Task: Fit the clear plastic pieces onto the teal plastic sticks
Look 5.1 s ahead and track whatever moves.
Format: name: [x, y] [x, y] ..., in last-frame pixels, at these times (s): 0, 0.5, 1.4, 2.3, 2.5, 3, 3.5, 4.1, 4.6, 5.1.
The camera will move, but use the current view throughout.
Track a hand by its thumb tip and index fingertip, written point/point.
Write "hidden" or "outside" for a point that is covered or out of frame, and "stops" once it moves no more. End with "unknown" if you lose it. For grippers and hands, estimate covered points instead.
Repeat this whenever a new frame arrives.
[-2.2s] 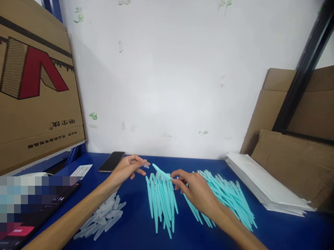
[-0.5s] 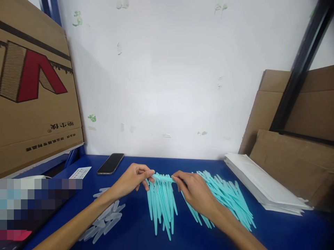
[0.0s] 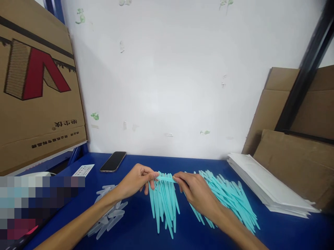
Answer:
teal plastic stick: [171, 180] [170, 180] [192, 182] hidden hidden hidden hidden hidden hidden hidden
clear plastic cap: [158, 177] [157, 178] [185, 171] hidden hidden hidden hidden hidden hidden hidden
teal plastic stick: hidden hidden hidden hidden [177, 195] [177, 172] [173, 171] [171, 172] stops
left hand: [160, 174]/[157, 186] [160, 174]/[157, 187] [134, 174]/[127, 177] [116, 186]/[117, 187] [118, 185]/[118, 187] [134, 166]/[132, 168] [151, 164]/[150, 164] [152, 162]/[149, 169] [149, 160]/[150, 168] [149, 159]/[148, 165]
right hand: [177, 177]/[174, 186] [176, 177]/[173, 185] [191, 178]/[196, 189] [174, 191]/[183, 202] [177, 192]/[184, 202] [182, 177]/[184, 181] [181, 175]/[175, 161] [182, 177]/[171, 168] stops

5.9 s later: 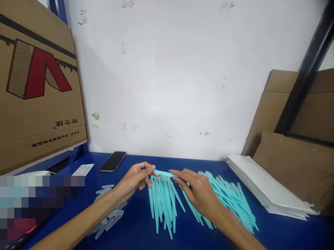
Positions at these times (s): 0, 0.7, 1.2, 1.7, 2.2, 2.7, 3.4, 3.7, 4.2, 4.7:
teal plastic stick: [170, 175] [169, 178] [170, 180] [181, 179] [191, 188] hidden hidden hidden hidden hidden
clear plastic cap: [154, 171] [156, 172] [157, 174] [173, 166] [184, 176] hidden hidden hidden hidden hidden
teal plastic stick: [177, 195] [177, 195] [177, 195] [177, 195] [177, 195] [177, 195] [177, 192] [178, 184] [170, 175] [167, 180]
clear plastic cap: hidden hidden hidden hidden hidden hidden hidden [127, 206] [148, 168] [145, 167]
left hand: [155, 166]/[153, 172] [156, 167]/[153, 172] [158, 170]/[155, 174] [156, 176]/[154, 182] [116, 218]/[123, 208] [120, 218]/[125, 210] [120, 220]/[125, 213] [127, 211]/[127, 209] [152, 166]/[146, 169] [152, 163]/[150, 164]
right hand: [177, 179]/[169, 171] [174, 181]/[168, 174] [172, 183]/[167, 181] [181, 179]/[187, 188] [192, 183]/[198, 193] [187, 180]/[193, 188] [180, 190]/[183, 196] [182, 185]/[184, 191] [177, 178]/[180, 181] [174, 181]/[176, 183]

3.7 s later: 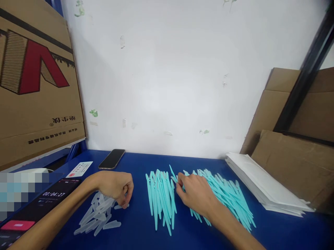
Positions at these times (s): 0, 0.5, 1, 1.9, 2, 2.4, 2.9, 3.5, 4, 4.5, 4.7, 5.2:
teal plastic stick: [177, 181] [169, 173] [166, 178] [167, 178] [168, 178] [169, 176] [169, 178] [166, 183] [187, 181] hidden hidden hidden
clear plastic cap: [126, 203] [147, 166] [144, 165] [149, 170] [150, 171] [154, 171] [156, 172] [154, 176] [180, 171] hidden hidden hidden
left hand: [126, 208]/[126, 206] [151, 164]/[145, 167] [151, 161]/[149, 161] [152, 166]/[150, 168] [152, 167]/[151, 169] [153, 168]/[154, 168] [156, 170]/[156, 171] [163, 175]/[161, 178] [137, 169]/[131, 175] [129, 194]/[124, 194] [128, 194]/[125, 194] [124, 193]/[126, 194]
right hand: [181, 182]/[183, 188] [176, 175]/[179, 179] [173, 179]/[175, 181] [174, 178]/[174, 180] [174, 177]/[175, 180] [175, 175]/[174, 179] [174, 178]/[174, 183] [169, 183]/[173, 189] [188, 173]/[193, 183] [178, 181]/[185, 191] [177, 191]/[180, 197] [175, 192]/[181, 200]

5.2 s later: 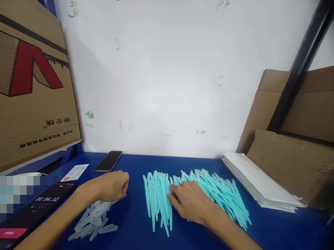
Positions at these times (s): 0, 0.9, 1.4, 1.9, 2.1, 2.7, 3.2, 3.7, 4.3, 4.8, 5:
teal plastic stick: [175, 197] [172, 180] [170, 167] [166, 170] [167, 171] [165, 174] [163, 176] [163, 177] [163, 178] [162, 177] [162, 183]
clear plastic cap: hidden hidden [147, 164] [145, 165] [146, 167] [149, 170] [148, 175] [147, 176] [147, 174] [147, 174] [150, 177]
left hand: [121, 196]/[123, 196] [142, 171]/[140, 177] [149, 163]/[150, 165] [147, 158]/[148, 169] [147, 160]/[148, 170] [149, 162]/[148, 174] [155, 177]/[157, 182] [156, 180]/[155, 189] [156, 175]/[155, 183] [156, 177]/[155, 186] [159, 181]/[158, 186]
right hand: [173, 193]/[179, 201] [176, 181]/[178, 187] [179, 170]/[180, 175] [178, 172]/[179, 177] [178, 173]/[178, 178] [176, 174]/[176, 178] [176, 175]/[175, 180] [176, 176]/[176, 182] [174, 178]/[173, 183] [175, 178]/[173, 182] [169, 185]/[167, 184]

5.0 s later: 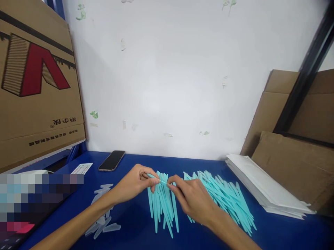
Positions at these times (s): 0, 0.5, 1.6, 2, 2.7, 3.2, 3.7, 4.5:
teal plastic stick: [165, 183] [188, 173] hidden hidden hidden hidden hidden hidden
clear plastic cap: [152, 177] [179, 164] hidden hidden hidden hidden hidden hidden
teal plastic stick: hidden hidden [176, 216] [175, 218] [177, 173] [172, 175] [169, 176] [173, 173]
clear plastic cap: hidden hidden [143, 179] [145, 176] [150, 170] [152, 168] [150, 167] [156, 173]
left hand: [162, 182]/[161, 186] [136, 203]/[139, 192] [151, 187]/[147, 189] [150, 176]/[151, 176] [152, 169]/[152, 169] [153, 170]/[156, 166] [150, 166]/[155, 164] [156, 173]/[161, 172]
right hand: [172, 186]/[169, 185] [187, 169]/[189, 175] [177, 199]/[185, 211] [176, 201]/[184, 211] [179, 180]/[184, 191] [177, 185]/[183, 192] [178, 179]/[176, 181] [193, 175]/[179, 173]

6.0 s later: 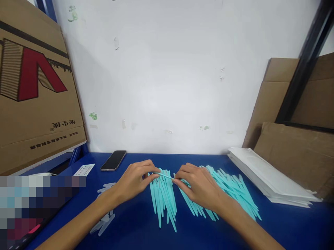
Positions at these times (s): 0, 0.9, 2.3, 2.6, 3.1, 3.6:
teal plastic stick: [171, 178] [195, 175] hidden hidden hidden hidden
clear plastic cap: [158, 174] [186, 169] hidden hidden hidden hidden
teal plastic stick: hidden hidden [178, 189] [175, 164] [174, 164] [173, 166]
clear plastic cap: hidden [119, 188] [134, 163] [140, 164] [150, 166] [154, 168]
left hand: [159, 176]/[162, 174] [122, 189]/[115, 187] [138, 165]/[136, 170] [147, 163]/[151, 158] [150, 166]/[153, 163] [154, 171]/[156, 168]
right hand: [176, 179]/[176, 182] [197, 175]/[200, 179] [178, 184]/[182, 194] [182, 167]/[179, 172] [185, 165]/[180, 164] [185, 166]/[178, 164]

